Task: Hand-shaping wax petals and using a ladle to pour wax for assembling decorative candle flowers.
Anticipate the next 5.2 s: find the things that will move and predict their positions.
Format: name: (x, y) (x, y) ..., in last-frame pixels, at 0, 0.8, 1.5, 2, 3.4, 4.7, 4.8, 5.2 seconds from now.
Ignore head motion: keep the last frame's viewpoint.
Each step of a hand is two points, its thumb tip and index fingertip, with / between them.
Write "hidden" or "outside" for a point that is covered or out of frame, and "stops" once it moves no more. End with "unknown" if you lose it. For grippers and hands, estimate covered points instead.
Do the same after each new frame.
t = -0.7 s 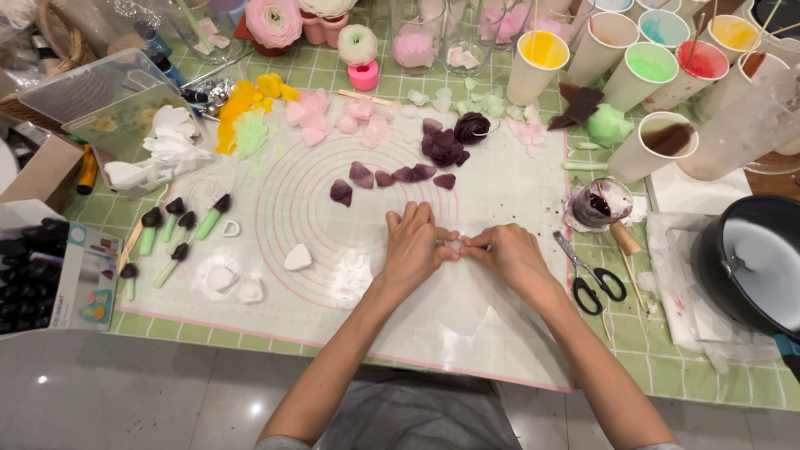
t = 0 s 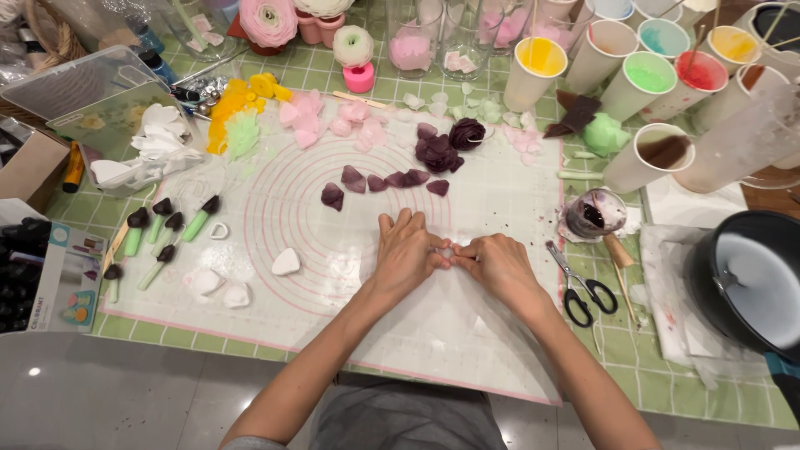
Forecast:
white petal-shaped ring cutter: (448, 252) (447, 255) (447, 255) (448, 255) hidden (450, 289) (446, 295) (428, 304)
left hand: (447, 268)/(446, 243) (445, 269)/(448, 251) (443, 267)/(448, 250) (442, 265)/(448, 248) (440, 267)/(452, 253) (447, 291)/(460, 278) (446, 300)/(457, 288) (432, 306)/(442, 295)
right hand: (454, 260)/(456, 254) (483, 259)/(480, 248) (481, 257)/(478, 246) (479, 257)/(478, 247) (492, 251)/(470, 235) (464, 299)/(458, 271) (459, 306)/(450, 283) (439, 317)/(431, 296)

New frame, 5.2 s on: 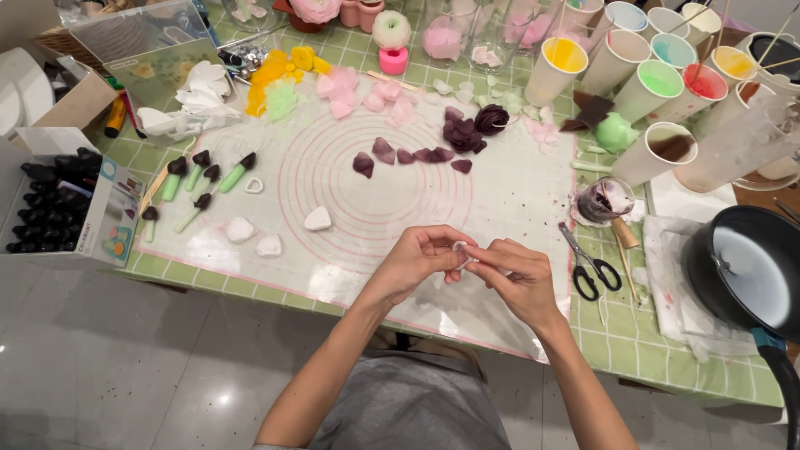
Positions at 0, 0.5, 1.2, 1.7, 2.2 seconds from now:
white petal-shaped ring cutter: (461, 254) (457, 246) (423, 248) (371, 252) hidden
small solid white petal mold: hidden (506, 262) (458, 275) (457, 275) (452, 258)
left hand: (465, 255)/(474, 248) (457, 251)/(459, 239) (418, 246)/(422, 233) (372, 233)/(372, 218) (445, 255)/(441, 256)
right hand: (470, 268)/(466, 246) (473, 259)/(471, 238) (444, 247)/(436, 255) (445, 245)/(436, 250) (469, 242)/(447, 220)

